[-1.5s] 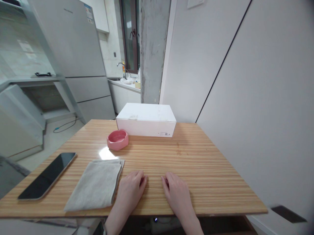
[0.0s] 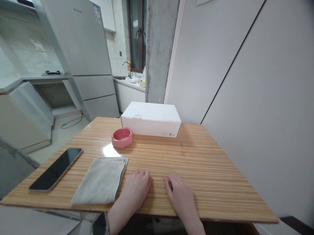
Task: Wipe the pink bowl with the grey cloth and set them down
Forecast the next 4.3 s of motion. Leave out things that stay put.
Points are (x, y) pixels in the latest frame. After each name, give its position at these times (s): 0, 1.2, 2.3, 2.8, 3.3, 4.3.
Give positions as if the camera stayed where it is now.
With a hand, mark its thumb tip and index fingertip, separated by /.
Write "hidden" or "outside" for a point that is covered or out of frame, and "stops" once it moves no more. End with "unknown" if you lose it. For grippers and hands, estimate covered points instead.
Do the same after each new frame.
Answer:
pink bowl: (122, 138) (156, 142) (154, 142) (154, 142) (156, 141) (152, 152)
grey cloth: (102, 180) (102, 180) (131, 172) (175, 199) (187, 152) (160, 145)
left hand: (148, 176)/(148, 180) (163, 147)/(156, 130) (129, 183)/(133, 167) (170, 170)/(168, 152) (163, 149)/(156, 133) (152, 139)/(155, 136)
right hand: (166, 179)/(168, 187) (167, 178)/(169, 187) (179, 179)/(163, 182) (177, 178)/(168, 181) (190, 147)/(189, 144) (156, 156)/(150, 147)

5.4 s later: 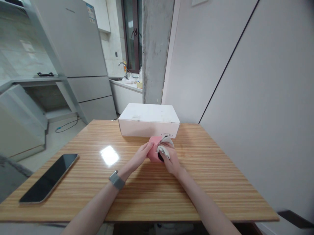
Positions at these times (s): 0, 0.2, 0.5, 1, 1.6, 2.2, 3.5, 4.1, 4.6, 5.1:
pink bowl: (155, 149) (156, 148) (145, 158) (157, 148) (148, 156) (145, 152) (153, 149) (148, 156) (155, 144) (156, 152)
grey cloth: (165, 148) (166, 147) (156, 158) (168, 146) (159, 155) (154, 163) (162, 155) (158, 159) (168, 146) (168, 145)
left hand: (153, 143)/(159, 143) (156, 145)/(161, 140) (150, 140)/(158, 148) (157, 148)/(160, 142) (150, 140)/(156, 144) (147, 138)/(154, 145) (152, 143)/(157, 142) (151, 142)/(157, 147) (154, 144)/(156, 138) (144, 137)/(156, 143)
right hand: (161, 151)/(156, 155) (162, 149)/(158, 154) (149, 172)/(144, 160) (165, 149)/(160, 153) (152, 166)/(148, 157) (148, 174)/(144, 161) (155, 165)/(151, 156) (151, 170)/(147, 162) (169, 140)/(166, 138) unknown

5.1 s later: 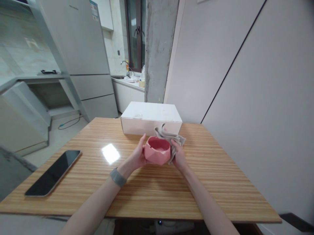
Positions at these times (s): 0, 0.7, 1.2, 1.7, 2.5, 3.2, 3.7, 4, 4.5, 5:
pink bowl: (158, 150) (159, 147) (158, 150) (162, 147) (162, 147) (160, 144) (162, 149) (159, 144) (160, 146) hidden
grey cloth: (170, 143) (170, 141) (170, 140) (172, 140) (176, 141) (171, 141) (175, 139) (174, 143) (166, 162) (170, 151)
left hand: (146, 135)/(158, 142) (150, 137)/(157, 138) (151, 138)/(157, 141) (150, 137)/(161, 144) (152, 139)/(161, 144) (157, 144)/(160, 139) (155, 143)/(161, 145) (160, 154)/(152, 130) (162, 162)/(155, 132) unknown

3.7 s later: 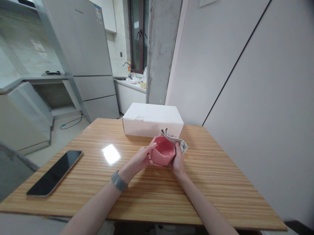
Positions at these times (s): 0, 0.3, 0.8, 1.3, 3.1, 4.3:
pink bowl: (163, 151) (160, 146) (161, 148) hidden (195, 149) (197, 150)
grey cloth: (177, 142) (176, 146) (168, 164) (171, 153) (206, 184) (214, 186)
left hand: (157, 145)/(162, 147) (161, 157)/(153, 132) (164, 165)/(157, 134) unknown
right hand: (177, 142)/(172, 138) (177, 143)/(168, 138) (170, 141)/(160, 140) (173, 141)/(165, 137) (216, 177)/(215, 165) (171, 180)/(171, 187)

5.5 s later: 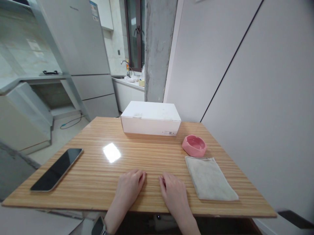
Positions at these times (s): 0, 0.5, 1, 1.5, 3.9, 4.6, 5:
pink bowl: (194, 146) (194, 146) (194, 146) (194, 146) (127, 133) (123, 135) (120, 137)
grey cloth: (210, 178) (210, 178) (210, 178) (210, 178) (210, 178) (210, 178) (184, 181)
left hand: (144, 172)/(142, 180) (144, 173)/(142, 180) (144, 173)/(141, 180) (144, 172)/(142, 181) (134, 134)/(122, 127) (131, 130)/(117, 122) (171, 176)/(173, 165)

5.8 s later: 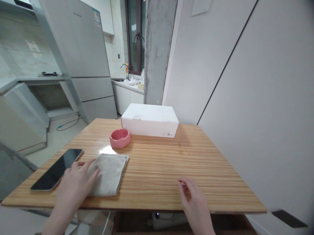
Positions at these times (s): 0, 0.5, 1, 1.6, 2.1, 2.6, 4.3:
pink bowl: (120, 138) (120, 138) (120, 138) (120, 138) (120, 138) (120, 138) (131, 137)
grey cloth: (106, 174) (112, 169) stops
left hand: (100, 167)/(96, 159) (146, 174)/(143, 180) (146, 175)/(143, 181) (145, 174)/(143, 181) (146, 174)/(143, 182) (145, 174)/(143, 182) (137, 137)/(128, 126)
right hand: (180, 184)/(178, 182) (164, 174)/(165, 182) stops

